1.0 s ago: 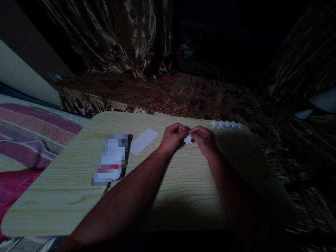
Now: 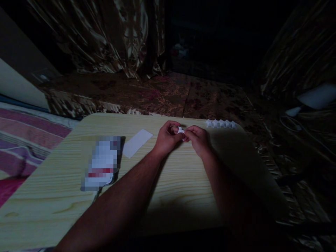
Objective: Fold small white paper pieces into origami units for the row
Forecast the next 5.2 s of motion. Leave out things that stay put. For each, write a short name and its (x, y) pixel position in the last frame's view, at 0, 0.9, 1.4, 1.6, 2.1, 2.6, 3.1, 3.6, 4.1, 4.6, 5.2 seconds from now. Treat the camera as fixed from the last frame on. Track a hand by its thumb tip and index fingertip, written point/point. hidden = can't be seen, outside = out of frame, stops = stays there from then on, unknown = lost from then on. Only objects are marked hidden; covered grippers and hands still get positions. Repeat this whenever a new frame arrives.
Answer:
left hand: (186, 135)/(180, 126) (182, 134)/(178, 127) (184, 135)/(179, 128) (184, 135)/(179, 128) (185, 136)/(180, 131) stops

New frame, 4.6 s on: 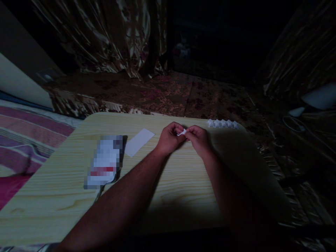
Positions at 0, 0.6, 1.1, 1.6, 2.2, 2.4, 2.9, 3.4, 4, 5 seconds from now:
left hand: (189, 136)/(183, 131) (187, 137)/(183, 131) (186, 136)/(181, 129) (185, 134)/(181, 129) (184, 133)/(182, 128) (183, 134)/(180, 127) (182, 131)/(180, 127) stops

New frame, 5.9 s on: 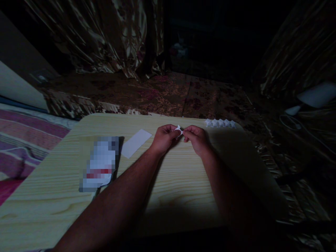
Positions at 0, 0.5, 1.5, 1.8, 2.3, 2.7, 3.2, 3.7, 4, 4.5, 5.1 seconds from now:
left hand: (182, 132)/(178, 134) (185, 136)/(184, 137) (187, 138)/(184, 138) (186, 137)/(183, 133) (182, 132)/(178, 125) (183, 134)/(179, 125) (184, 135)/(182, 127) (184, 133)/(181, 128) (184, 133)/(180, 127) (187, 136)/(181, 127) (184, 133)/(181, 131)

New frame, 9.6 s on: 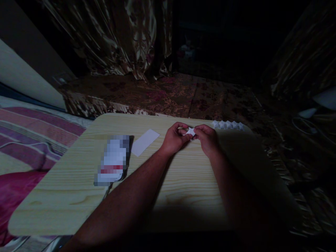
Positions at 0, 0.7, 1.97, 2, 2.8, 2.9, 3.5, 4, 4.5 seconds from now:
white folded paper origami unit: (191, 132) (192, 132) (188, 126) (188, 125) (195, 124) (200, 124) (207, 124) stops
left hand: (193, 136)/(188, 128) (190, 134)/(187, 130) (187, 131)/(183, 129) (187, 131)/(183, 129) (188, 132)/(186, 132) (189, 133)/(187, 133) stops
right hand: (195, 129)/(195, 130) (196, 128)/(196, 128) (191, 131)/(191, 131) (191, 131)/(191, 131) (199, 128)/(198, 129) (202, 127)/(202, 129) (210, 127)/(210, 128) (212, 125)/(211, 127) (214, 126)/(213, 127)

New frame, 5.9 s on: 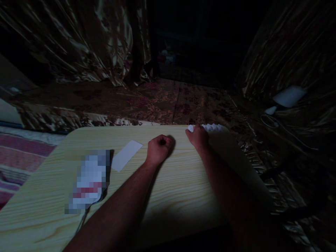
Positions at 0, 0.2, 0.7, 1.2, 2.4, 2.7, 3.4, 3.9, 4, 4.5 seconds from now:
left hand: (171, 141)/(170, 142) (171, 141)/(170, 142) (171, 141)/(170, 143) (171, 140)/(170, 141) (139, 148)/(134, 142) (139, 149)/(136, 142) (142, 147)/(133, 141) (143, 150)/(135, 143) (143, 150)/(136, 143) (142, 149)/(136, 140)
right hand: (188, 130)/(194, 129) (190, 130)/(195, 129) (189, 132)/(193, 131) (187, 136)/(187, 138) stops

